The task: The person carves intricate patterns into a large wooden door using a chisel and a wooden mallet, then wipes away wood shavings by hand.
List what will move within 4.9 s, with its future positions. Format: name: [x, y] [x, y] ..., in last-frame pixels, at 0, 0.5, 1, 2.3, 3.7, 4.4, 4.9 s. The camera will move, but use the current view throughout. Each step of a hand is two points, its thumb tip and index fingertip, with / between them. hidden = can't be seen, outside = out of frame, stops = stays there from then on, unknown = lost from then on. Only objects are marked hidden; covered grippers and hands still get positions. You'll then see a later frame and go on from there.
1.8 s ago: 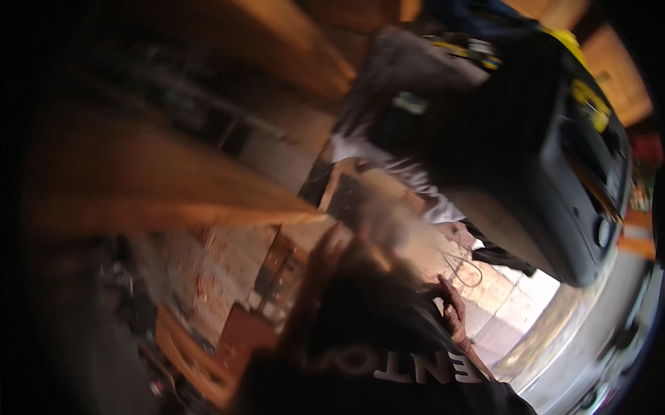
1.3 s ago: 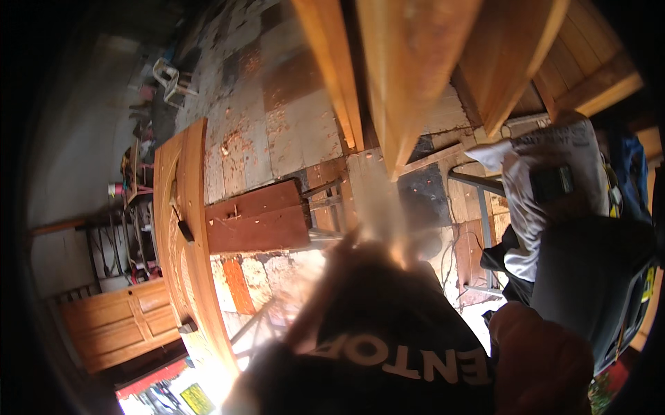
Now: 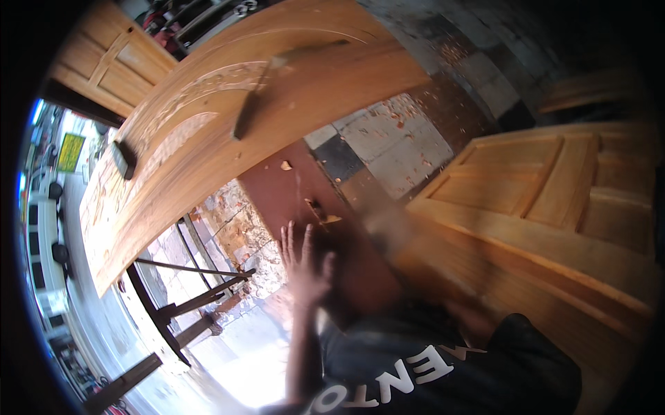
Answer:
left hand: [330, 252]/[308, 226] [328, 239]/[302, 218] [308, 242]/[277, 232] [305, 245]/[272, 239] [306, 254]/[276, 248] [305, 258]/[275, 254] [301, 262]/[266, 262]
right hand: [407, 272]/[409, 267] [423, 255]/[427, 254] [405, 225]/[409, 226] [344, 102]/[335, 86] [338, 81]/[334, 62] [339, 89]/[331, 72] [336, 88]/[324, 67]

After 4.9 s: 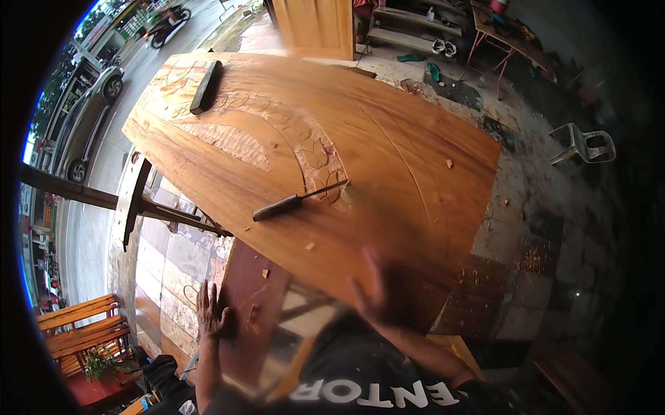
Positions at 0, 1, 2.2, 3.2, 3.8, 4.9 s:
wide chisel with a pale wooden handle: [380, 218] [537, 234] [525, 103] [387, 68] [328, 61] [313, 91]
narrow chisel with a dark handle: [294, 201] [357, 205] [354, 235] [372, 206] stops
dark wooden block mallet: [206, 87] [206, 87] [206, 87] [206, 87] [206, 87] [319, 30]
left hand: [230, 307]/[214, 283] [355, 226]/[339, 219] [357, 246]/[332, 266] [390, 72]/[371, 64] [333, 54]/[321, 53] [318, 82]/[308, 77]
right hand: [350, 279]/[369, 249] [534, 237]/[535, 230] [523, 106]/[520, 99] [399, 40]/[378, 43] [220, 67]/[205, 57] [354, 47]/[331, 46]

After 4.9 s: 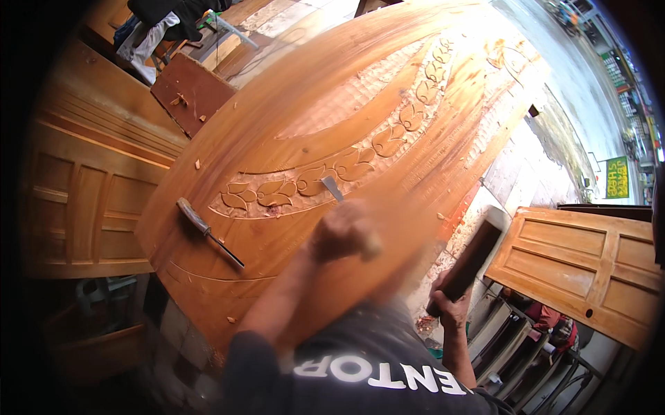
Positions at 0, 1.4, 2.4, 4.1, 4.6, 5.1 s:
wide chisel with a pale wooden handle: [350, 216] [346, 201] [346, 202] [338, 196] [336, 196] [346, 217]
dark wooden block mallet: [469, 261] [372, 256] [380, 282] [365, 250] [362, 249] [375, 276]
left hand: [380, 228]/[374, 217] [362, 225]/[362, 224] [367, 217]/[364, 214] [357, 220]/[355, 217] [359, 221]/[355, 216] [367, 230]/[361, 230]
right hand: [431, 295]/[453, 266] [400, 250]/[398, 235] [397, 251]/[400, 239] [396, 240]/[391, 225] [394, 242]/[391, 229] [397, 261]/[406, 247]

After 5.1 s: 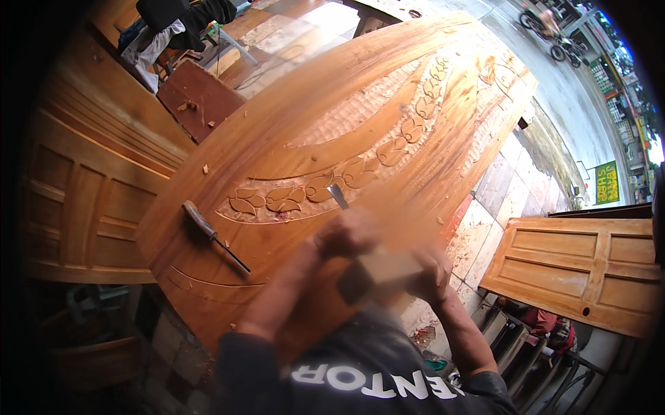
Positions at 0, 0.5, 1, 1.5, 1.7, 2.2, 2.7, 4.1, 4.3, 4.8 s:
wide chisel with a pale wooden handle: [353, 222] [346, 212] [340, 211] [334, 204] [349, 220] [339, 206] [340, 209] [330, 218] stops
dark wooden block mallet: [387, 274] [394, 306] [378, 277] [378, 251] [385, 278] [366, 258] [382, 278] [361, 270] [357, 265] [352, 274]
left hand: [372, 234]/[367, 235] [364, 226]/[360, 223] [359, 227]/[356, 222] [362, 224]/[353, 220] [369, 236]/[363, 236] [363, 228]/[355, 221] [360, 220]/[352, 216] [348, 233]/[340, 230] stops
right hand: [403, 263]/[413, 247] [393, 267]/[407, 249] [393, 254]/[395, 237] [395, 251]/[402, 231] [399, 268]/[411, 251] [388, 254]/[397, 238] [393, 252]/[394, 237] [381, 256]/[384, 242] [377, 257]/[379, 244] [378, 259]/[375, 249]

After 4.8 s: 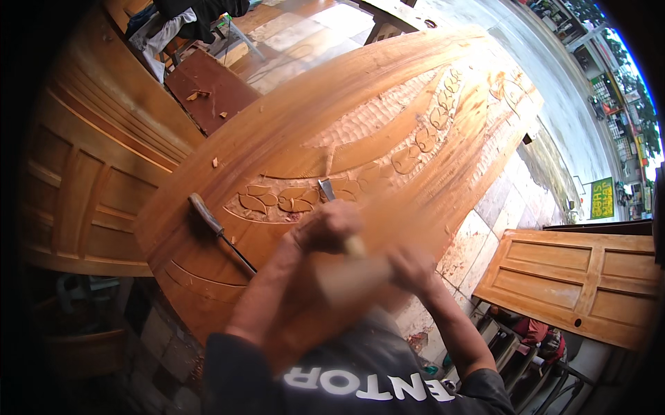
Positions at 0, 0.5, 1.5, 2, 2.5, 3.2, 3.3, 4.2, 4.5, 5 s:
wide chisel with a pale wooden handle: [341, 219] [339, 220] [338, 213] [360, 229] [385, 207] [380, 205] [380, 206] [389, 203] [385, 203] [398, 201]
dark wooden block mallet: [364, 278] [369, 278] [362, 265] [395, 289] [432, 289] [409, 270] [419, 284] [425, 272] [418, 271] [437, 269]
left hand: [356, 234]/[350, 231] [355, 237]/[348, 232] [354, 234]/[351, 229] [379, 241]/[373, 239] [404, 219]/[399, 216] [397, 220]/[394, 217] [396, 220]/[392, 217] [407, 220]/[403, 216] [403, 219]/[401, 214] [417, 217]/[414, 211]
right hand: [389, 264]/[389, 254] [390, 268]/[398, 250] [388, 265]/[394, 249] [396, 281]/[417, 261] [425, 283]/[457, 265] [427, 249]/[433, 235] [426, 251]/[431, 237] [434, 249]/[445, 233] [432, 241]/[435, 227] [441, 250]/[460, 234]

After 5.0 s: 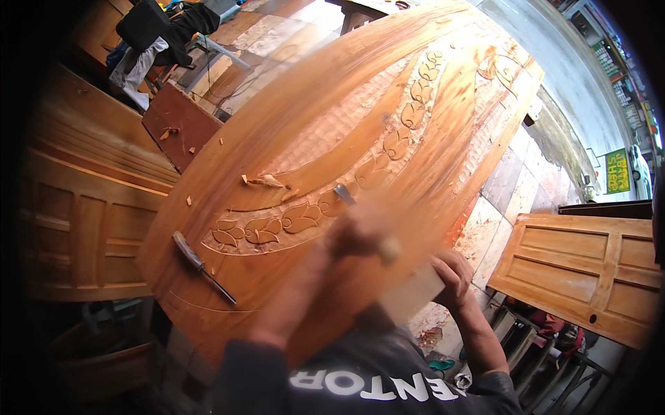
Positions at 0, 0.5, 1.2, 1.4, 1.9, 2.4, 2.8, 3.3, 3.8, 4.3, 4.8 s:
wide chisel with a pale wooden handle: [366, 223] [367, 224] [350, 229] [308, 225] [232, 265] [234, 190] [239, 182] [248, 179] [241, 174] [259, 169] [256, 171]
dark wooden block mallet: [408, 297] [413, 294] [425, 259] [461, 199] [449, 176] [438, 158] [271, 78] [214, 130] [214, 103] [236, 90] [242, 119]
left hand: [389, 238]/[384, 233] [386, 235]/[381, 233] [381, 230]/[374, 221] [350, 217]/[342, 190] [254, 251]/[234, 250] [202, 168]/[210, 166] [223, 151]/[228, 156] [233, 151]/[234, 153] [225, 145]/[227, 142] [249, 138]/[249, 148] [249, 138]/[247, 140]
right hand: [417, 273]/[433, 260] [418, 261]/[424, 248] [421, 251]/[439, 234] [434, 231]/[463, 204] [449, 198]/[442, 190] [423, 200]/[431, 160] [254, 101]/[263, 57] [244, 119]/[217, 105] [259, 110]/[230, 84] [272, 104]/[247, 86] [278, 109]/[240, 95]

